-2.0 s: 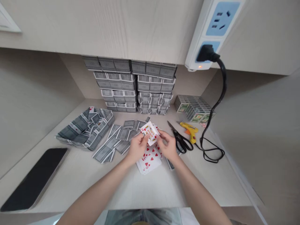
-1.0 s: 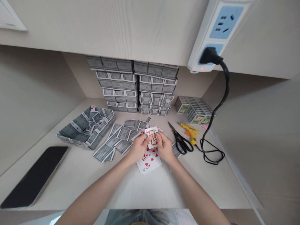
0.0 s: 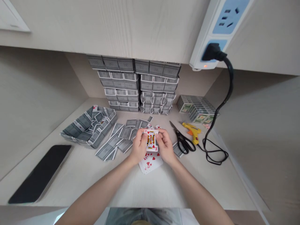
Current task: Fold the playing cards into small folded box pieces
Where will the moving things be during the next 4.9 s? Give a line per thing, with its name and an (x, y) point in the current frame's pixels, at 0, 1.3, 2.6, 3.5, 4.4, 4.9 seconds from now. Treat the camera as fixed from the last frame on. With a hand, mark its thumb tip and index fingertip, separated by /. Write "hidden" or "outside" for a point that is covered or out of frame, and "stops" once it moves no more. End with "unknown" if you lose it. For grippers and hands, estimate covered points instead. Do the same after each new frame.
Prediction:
folded king of hearts card pair: (151, 140) (152, 144) (152, 139) (152, 139) (150, 134) (151, 138)
left hand: (147, 134)/(148, 133) (149, 135)/(150, 138) (153, 137)/(154, 137) (151, 137)/(149, 140) (152, 135)/(147, 135) (153, 139)/(149, 139)
right hand: (157, 135)/(156, 133) (157, 137)/(158, 139) (154, 139)/(156, 139) (155, 140)/(158, 145) (156, 134)/(157, 136) (156, 134)/(156, 135)

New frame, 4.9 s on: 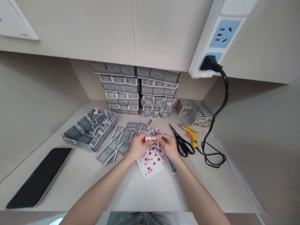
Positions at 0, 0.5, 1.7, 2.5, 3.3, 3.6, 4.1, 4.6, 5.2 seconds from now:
folded king of hearts card pair: (151, 141) (150, 135) (151, 142) (150, 145) (151, 149) (151, 147) (153, 147) (152, 145) (152, 148)
left hand: (153, 142)/(149, 142) (148, 134)/(147, 132) (146, 137)/(148, 137) (147, 139)/(149, 141) (147, 142)/(150, 145) (147, 139)/(150, 141) (149, 137)/(154, 141) (151, 135)/(153, 143) (153, 139)/(155, 140)
right hand: (156, 137)/(156, 138) (156, 138)/(157, 138) (155, 139)/(154, 138) (154, 141)/(155, 140) (154, 138)/(148, 147) (154, 139)/(147, 145) (155, 138)/(147, 139) (155, 138)/(149, 141) (154, 141)/(159, 149)

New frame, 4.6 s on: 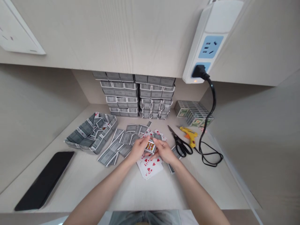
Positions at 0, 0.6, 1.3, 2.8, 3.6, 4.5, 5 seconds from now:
folded king of hearts card pair: (151, 147) (152, 150) (150, 148) (151, 143) (153, 138) (155, 141) (154, 142)
left hand: (150, 137)/(152, 145) (152, 141)/(154, 142) (150, 138)/(154, 139) (146, 140)/(148, 137) (142, 137)/(142, 136) (154, 151)/(152, 150) (151, 149)/(151, 150)
right hand: (154, 140)/(148, 143) (153, 143)/(158, 151) (151, 145)/(147, 145) (153, 141)/(150, 145) (162, 133)/(155, 135) (158, 138)/(156, 135) (154, 140)/(154, 137)

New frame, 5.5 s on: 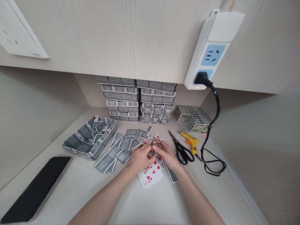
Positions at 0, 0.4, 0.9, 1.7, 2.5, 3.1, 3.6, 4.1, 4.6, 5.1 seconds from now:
folded king of hearts card pair: (154, 148) (156, 147) (157, 146) (152, 145) (153, 146) (151, 144) (152, 144) (138, 139) hidden hidden
queen of hearts card: hidden hidden hidden hidden hidden hidden hidden (142, 152) (144, 149) (150, 147)
left hand: (152, 155)/(155, 147) (153, 156)/(155, 154) (154, 146)/(158, 148) (146, 151)/(153, 138) (145, 151)/(154, 140) (146, 150)/(152, 138) (151, 152)/(152, 138) (141, 142)/(140, 134) (147, 152)/(146, 140) (152, 151)/(154, 139)
right hand: (154, 148)/(154, 144) (154, 150)/(153, 144) (155, 155)/(157, 140) (156, 146)/(155, 143) (155, 147)/(155, 149) (153, 149)/(151, 141) (157, 146)/(155, 147) (159, 144)/(158, 144) (159, 145)/(158, 150) (156, 146)/(154, 148)

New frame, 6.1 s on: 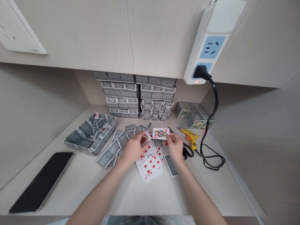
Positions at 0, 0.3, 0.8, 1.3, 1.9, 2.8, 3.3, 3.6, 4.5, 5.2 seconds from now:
queen of hearts card: (161, 133) (154, 135) (153, 141) (159, 138) (158, 138) (159, 138) (159, 139) (160, 139) (159, 140) (157, 141)
jack of hearts card: (145, 138) (144, 138) (147, 143) (151, 141) (152, 141) (152, 142) (152, 141) (153, 142) (153, 142) (150, 143)
left hand: (147, 143)/(145, 132) (148, 141)/(145, 131) (150, 142)/(145, 130) (150, 140)/(150, 139) (148, 139)/(149, 137) (149, 139)/(150, 137) (149, 139)/(151, 138) (147, 142)/(150, 140) (151, 142)/(150, 143) (148, 139)/(146, 146)
right hand: (167, 134)/(168, 135) (158, 140)/(160, 137) (150, 148)/(153, 139) (155, 141)/(157, 140) (156, 140)/(155, 144) (154, 143)/(154, 142) (155, 142)/(155, 143) (156, 142)/(155, 142) (154, 144)/(154, 142) (151, 146)/(151, 145)

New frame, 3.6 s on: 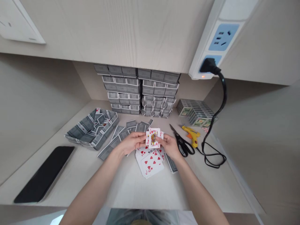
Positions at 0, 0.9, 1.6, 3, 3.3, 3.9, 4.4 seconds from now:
queen of hearts card: (161, 136) (160, 137) (158, 138) hidden (155, 136) (156, 140) (154, 136)
left hand: (148, 138)/(151, 136) (152, 138)/(151, 140) (149, 136)/(147, 142) (155, 144)/(151, 151) (148, 138)/(145, 147) (154, 143)/(155, 141) (149, 139)/(148, 140)
right hand: (157, 139)/(156, 139) (155, 140)/(155, 139) (152, 142)/(152, 142) (153, 144)/(152, 148) (156, 139)/(153, 139) (159, 138)/(157, 142) (153, 141)/(152, 146)

